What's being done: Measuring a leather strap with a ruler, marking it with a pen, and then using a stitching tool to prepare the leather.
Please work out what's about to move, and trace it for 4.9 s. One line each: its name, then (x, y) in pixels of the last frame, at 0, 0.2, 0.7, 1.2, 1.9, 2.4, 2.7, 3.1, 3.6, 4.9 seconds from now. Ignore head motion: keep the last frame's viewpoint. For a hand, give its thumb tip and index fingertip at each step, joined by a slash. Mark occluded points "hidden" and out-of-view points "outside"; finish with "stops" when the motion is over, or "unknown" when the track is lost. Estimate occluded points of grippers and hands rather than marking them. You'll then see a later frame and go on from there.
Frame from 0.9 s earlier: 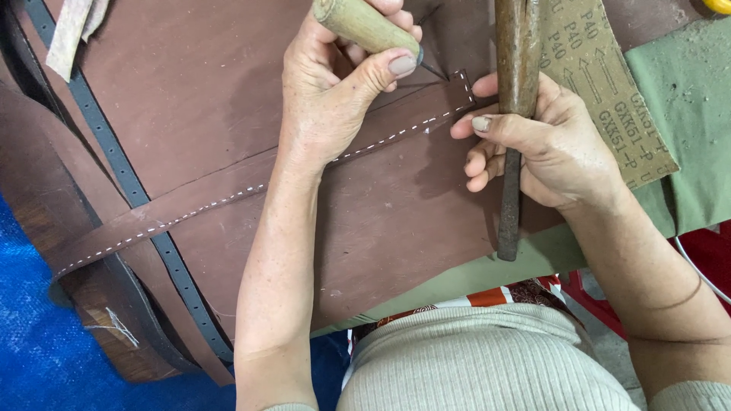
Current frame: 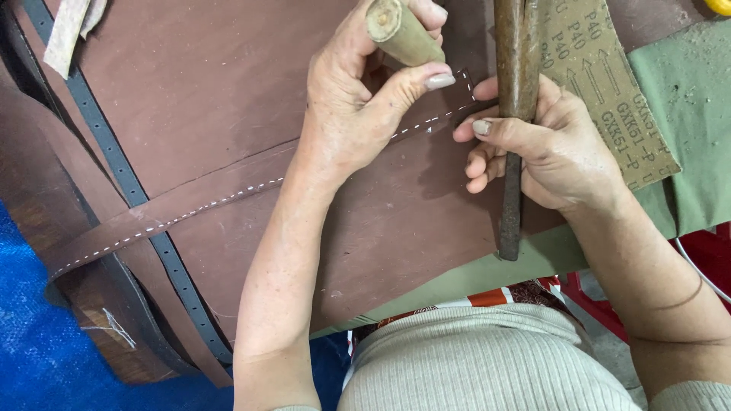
wooden-handled awl: (408, 38) (426, 44) (452, 52) (458, 65) (476, 43) (437, 29) (442, 43) (448, 33) (455, 58) (358, 41)
long brown striking bar (mallet): (516, 97) (516, 97) (524, 64) (532, 28) (543, 56) (527, 73) (526, 75) (527, 76) stops
left hand: (451, 66)/(438, 31) (464, 72)/(452, 41) (476, 85)/(472, 53) (480, 89)/(472, 58) (470, 85)/(481, 7) (461, 78)/(445, 26) (458, 83)/(457, 28) (463, 84)/(460, 23) (478, 98)/(453, 53) (413, 82)/(395, 43)
right hand: (477, 126)/(480, 95) (480, 126)/(480, 96) (714, 116)/(699, 116) (592, 101)/(572, 27) (496, 96)/(512, 67) (483, 101)/(497, 74) (483, 101)/(494, 73) (484, 99)/(496, 72) (483, 103)/(494, 71) (479, 95)/(494, 70)

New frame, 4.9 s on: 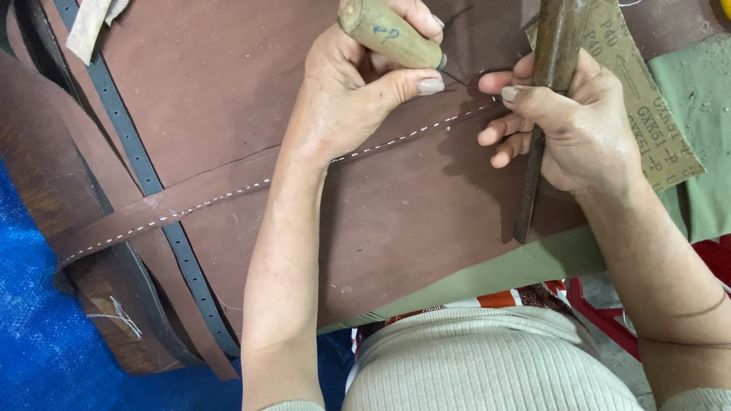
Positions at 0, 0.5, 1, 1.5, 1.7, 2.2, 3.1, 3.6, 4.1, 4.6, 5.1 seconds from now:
wooden-handled awl: (394, 35) (398, 34) (399, 35) (416, 46) (465, 49) (473, 59) (477, 55) (477, 75) (443, 39) (439, 45) (393, 32)
long brown striking bar (mallet): (551, 82) (551, 83) (550, 84) (551, 84) (553, 43) (569, 3) (545, 20) (544, 66) (539, 79) stops
left hand: (445, 78)/(431, 39) (444, 75)/(433, 39) (444, 77)/(436, 41) (464, 80)/(447, 80) (490, 81)/(472, 76) (491, 85)/(475, 77) (497, 84)/(465, 86) (486, 100)/(516, 41) (488, 85)/(468, 68) (491, 86)/(476, 47) (454, 69)/(418, 36)
right hand: (504, 96)/(520, 70) (502, 96)/(521, 70) (503, 95)/(521, 71) (503, 95)/(520, 72) (520, 81)/(534, 52) (582, 56)/outside (554, 99)/outside (497, 98)/(510, 75) stops

